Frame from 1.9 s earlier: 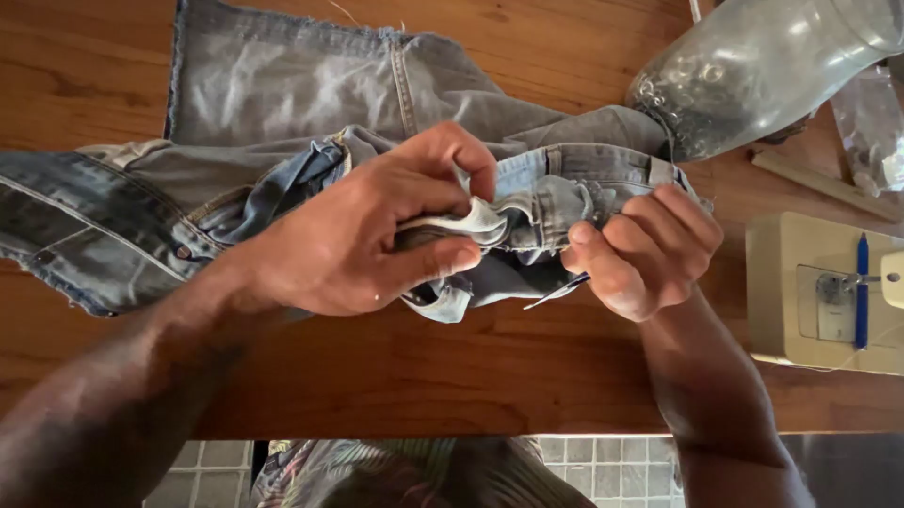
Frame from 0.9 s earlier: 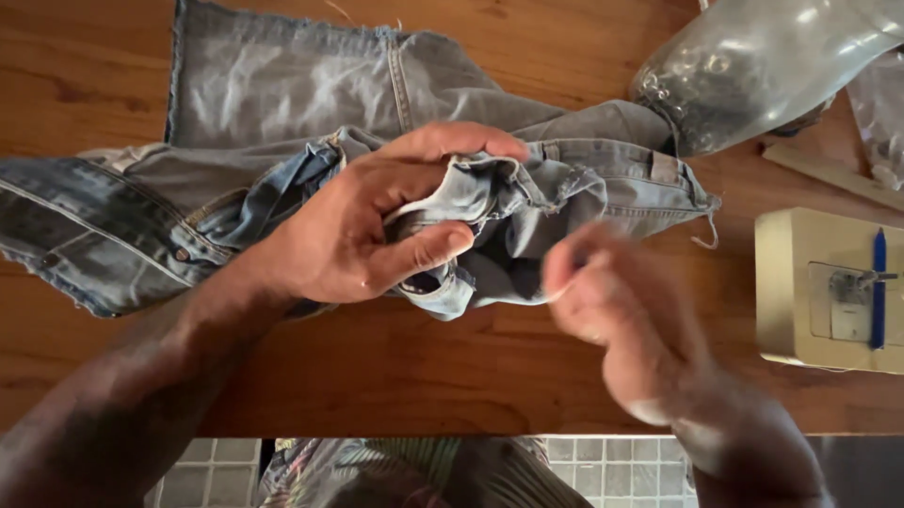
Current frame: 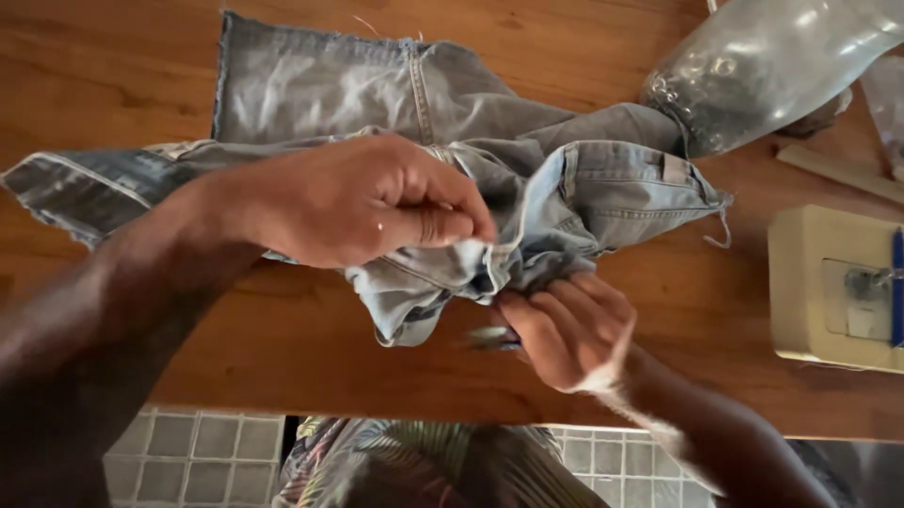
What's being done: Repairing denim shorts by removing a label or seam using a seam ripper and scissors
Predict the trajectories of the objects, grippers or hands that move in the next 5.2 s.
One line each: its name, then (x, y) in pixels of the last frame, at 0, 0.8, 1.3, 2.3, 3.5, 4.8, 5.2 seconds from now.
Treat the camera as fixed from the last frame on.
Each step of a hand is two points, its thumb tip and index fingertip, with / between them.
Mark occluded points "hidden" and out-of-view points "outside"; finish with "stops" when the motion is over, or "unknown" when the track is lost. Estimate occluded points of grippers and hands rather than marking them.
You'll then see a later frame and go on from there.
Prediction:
faded denim shorts: (410, 130) (415, 142) (494, 185) (482, 165) (478, 171) (485, 180) (487, 181)
blue-handled thread snips: (500, 339) (541, 351) (546, 325) (556, 268) (538, 269) (530, 263) (531, 259)
left hand: (467, 231)/(486, 258) (503, 291)/(578, 233) (519, 256)/(597, 171) (484, 224)/(572, 122) (485, 221)/(570, 131) (483, 230)/(586, 156) (492, 233)/(590, 156)
right hand: (488, 300)/(512, 300) (531, 323)/(555, 341) (570, 284)/(531, 314) (561, 253)/(528, 289) (546, 248)/(535, 307) (541, 263)/(535, 313) (540, 263)/(543, 314)

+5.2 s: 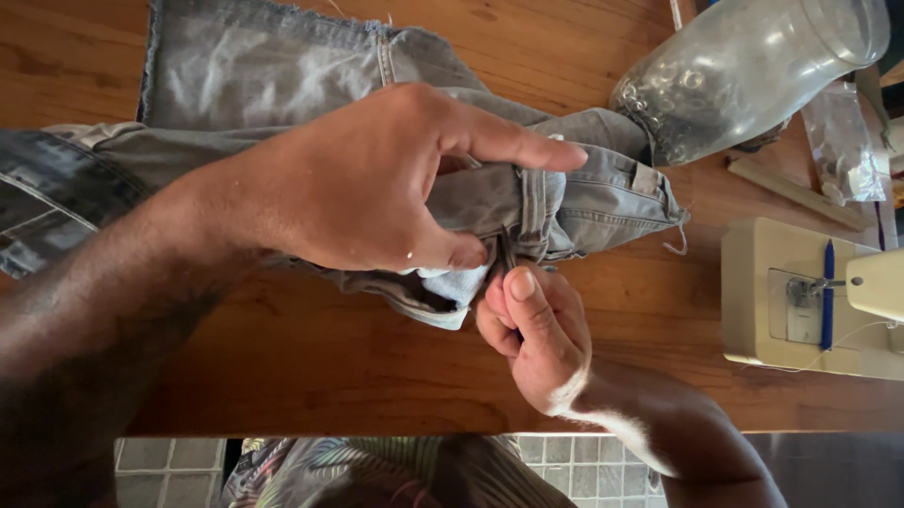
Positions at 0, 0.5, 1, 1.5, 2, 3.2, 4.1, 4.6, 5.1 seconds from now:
faded denim shorts: (469, 190) (468, 193) (478, 198) (340, 134) (325, 132) (424, 110) (343, 125) (324, 105) (302, 100)
blue-handled thread snips: (508, 271) (508, 269) (520, 267) hidden hidden (507, 279) (522, 296) (506, 285) (502, 291)
left hand: (473, 248)/(581, 168) (477, 252)/(586, 168) (505, 257)/(564, 172) (485, 265)/(551, 173) (509, 269)/(558, 193) (490, 281)/(550, 219) (483, 307)/(548, 244) (478, 295)/(540, 242) (473, 302)/(516, 266)
right hand: (520, 277)/(519, 328) (518, 286)/(513, 333) (521, 282)/(521, 329) (514, 286)/(519, 330) (515, 286)/(522, 332) (523, 301)/(506, 338) (533, 295)/(547, 354) (520, 298)/(533, 347) (513, 308)/(529, 360)

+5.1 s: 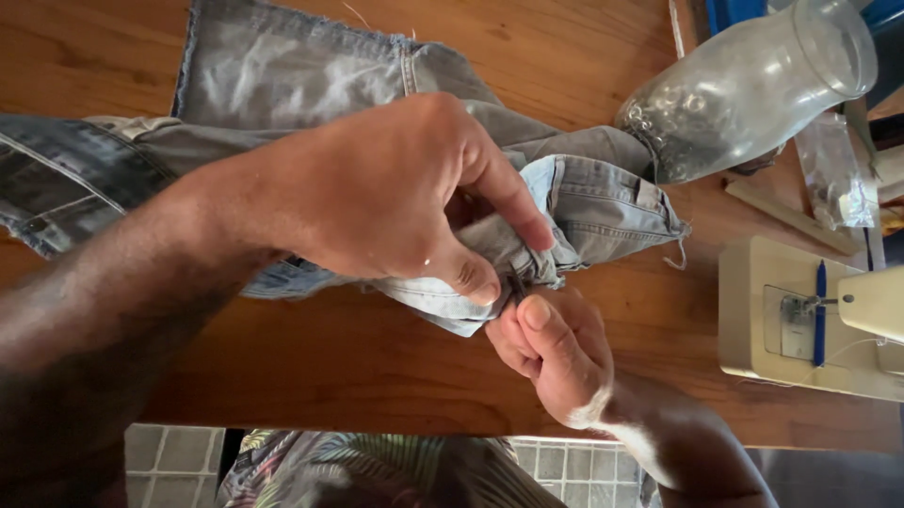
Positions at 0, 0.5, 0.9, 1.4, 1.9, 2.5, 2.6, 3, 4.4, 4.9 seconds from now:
faded denim shorts: (346, 102) (364, 100) (354, 102) (363, 120) (353, 108) (370, 249) (372, 250) (368, 249) (431, 255) (353, 136)
blue-handled thread snips: (518, 291) (525, 288) (525, 297) (521, 277) (521, 270) (531, 264) (531, 263) (530, 258) (551, 245) (550, 250)
left hand: (494, 297)/(535, 266) (499, 294)/(549, 255) (490, 295)/(544, 252) (499, 302)/(555, 260) (492, 291)/(566, 225) (487, 287)/(564, 228) (487, 284)/(562, 228) (484, 278)/(553, 225) (537, 247)/(547, 191) (541, 266)/(573, 179)
right hand: (531, 305)/(542, 358) (536, 298)/(545, 356) (537, 301)/(541, 353) (538, 289)/(546, 344) (534, 279)/(538, 336) (547, 275)/(553, 330) (545, 275)/(556, 330) (547, 264)/(557, 320) (570, 256)/(573, 311) (565, 257)/(580, 312)

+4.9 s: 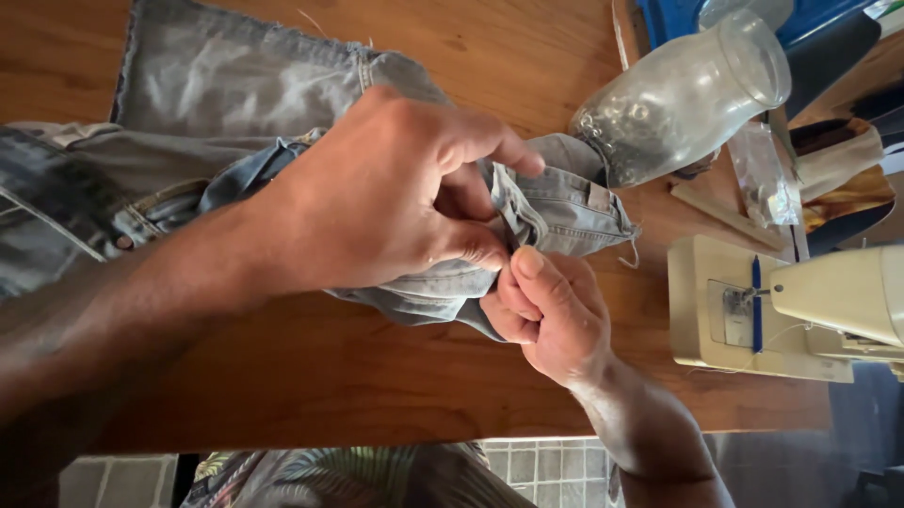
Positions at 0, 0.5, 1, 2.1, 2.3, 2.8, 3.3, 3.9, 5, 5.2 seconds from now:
faded denim shorts: (311, 138) (370, 268) (440, 244) (385, 150) (382, 150) (372, 140) (351, 115) (365, 114) (366, 138) (363, 133)
blue-handled thread snips: (511, 250) (598, 284) (640, 195) (662, 225) (671, 223) (671, 227) (638, 269) (542, 282) (546, 300) (544, 287)
left hand: (503, 264)/(530, 179) (478, 258)/(533, 146) (504, 211)/(524, 180) (534, 281)/(483, 281) (512, 258)/(486, 268) (522, 262)/(479, 267) (510, 212)/(486, 175) (519, 222)/(497, 186) (548, 271)/(529, 209) (518, 247)/(484, 231)
right hand: (525, 256)/(542, 309) (594, 297)/(591, 334) (539, 232)/(604, 224) (571, 220)/(616, 239) (579, 214)/(623, 234) (580, 209)/(622, 235) (658, 283)/(599, 312) (560, 274)/(515, 319) (572, 293)/(529, 349) (573, 293)/(528, 343)

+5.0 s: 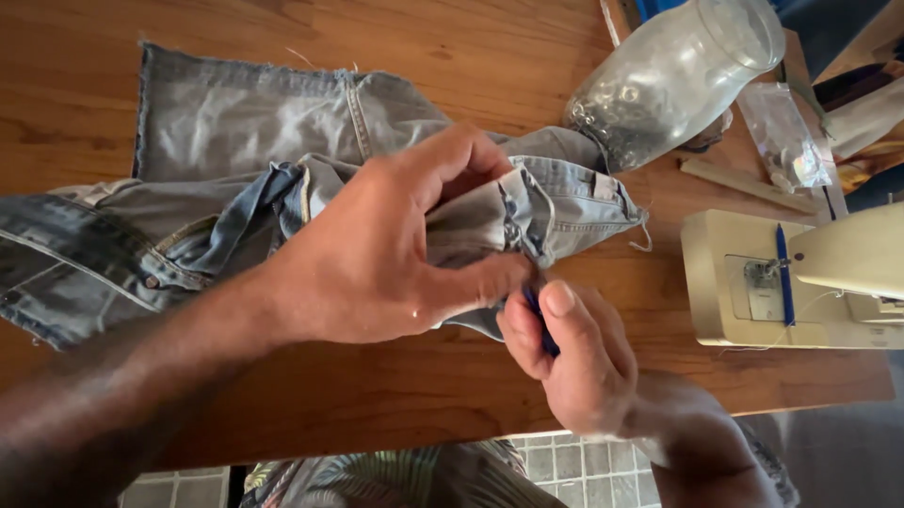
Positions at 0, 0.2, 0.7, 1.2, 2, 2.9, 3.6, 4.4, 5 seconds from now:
faded denim shorts: (336, 172) (332, 168) (323, 164) (327, 164) (336, 168) (325, 169) (325, 164) (319, 156) (338, 162)
blue-handled thread snips: (534, 299) (531, 287) (533, 269) (534, 275) (539, 287) (532, 261) (538, 263) (570, 290) (563, 290)
left hand: (524, 273)/(496, 216) (492, 253)/(455, 242) (506, 234)/(456, 255) (515, 241)/(475, 254) (518, 268)/(488, 260) (505, 203)/(506, 265) (514, 262)/(463, 266) (507, 225)/(444, 251) (512, 232)/(428, 270)
right hand: (555, 290)/(525, 347) (557, 290)/(524, 342) (551, 284)/(533, 332) (550, 271)/(528, 324) (557, 285)/(541, 341) (552, 282)/(540, 334) (559, 269)/(555, 330) (590, 286)/(585, 352) (583, 283)/(578, 351)

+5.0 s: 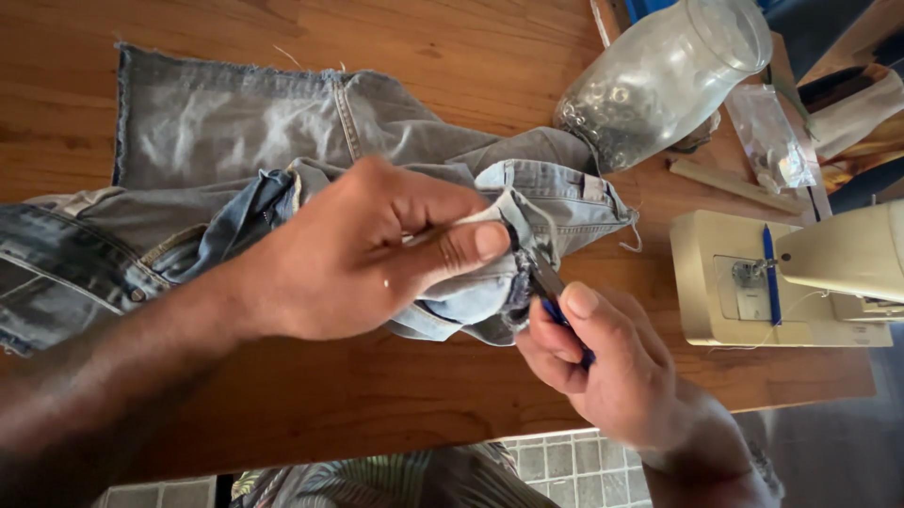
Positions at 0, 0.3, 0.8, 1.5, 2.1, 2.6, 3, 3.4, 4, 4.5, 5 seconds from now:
faded denim shorts: (322, 169) (318, 170) (323, 169) (321, 162) (311, 169) (307, 168) (303, 163) (318, 167) (320, 176) (305, 150) (310, 172)
blue-handled thread snips: (554, 296) (540, 291) (535, 278) (541, 288) (519, 294) (518, 297) (512, 278) (525, 266) (548, 245) (567, 228) (603, 302)
left hand: (502, 241)/(416, 279) (502, 241)/(411, 273) (511, 273)/(416, 278) (502, 275)/(523, 150) (502, 292)/(508, 266) (494, 300)/(503, 260) (498, 295)/(508, 251) (515, 272)/(472, 183) (509, 252)/(503, 202) (479, 238)/(491, 143) (499, 290)/(520, 175)
right hand: (573, 289)/(569, 356) (561, 292)/(558, 348) (554, 283)/(556, 336) (563, 294)/(562, 346) (540, 291)/(552, 349) (542, 294)/(556, 352) (531, 305)/(530, 346) (508, 273)/(532, 307) (509, 279)/(496, 284) (586, 238)/(568, 289) (514, 237)/(574, 285)

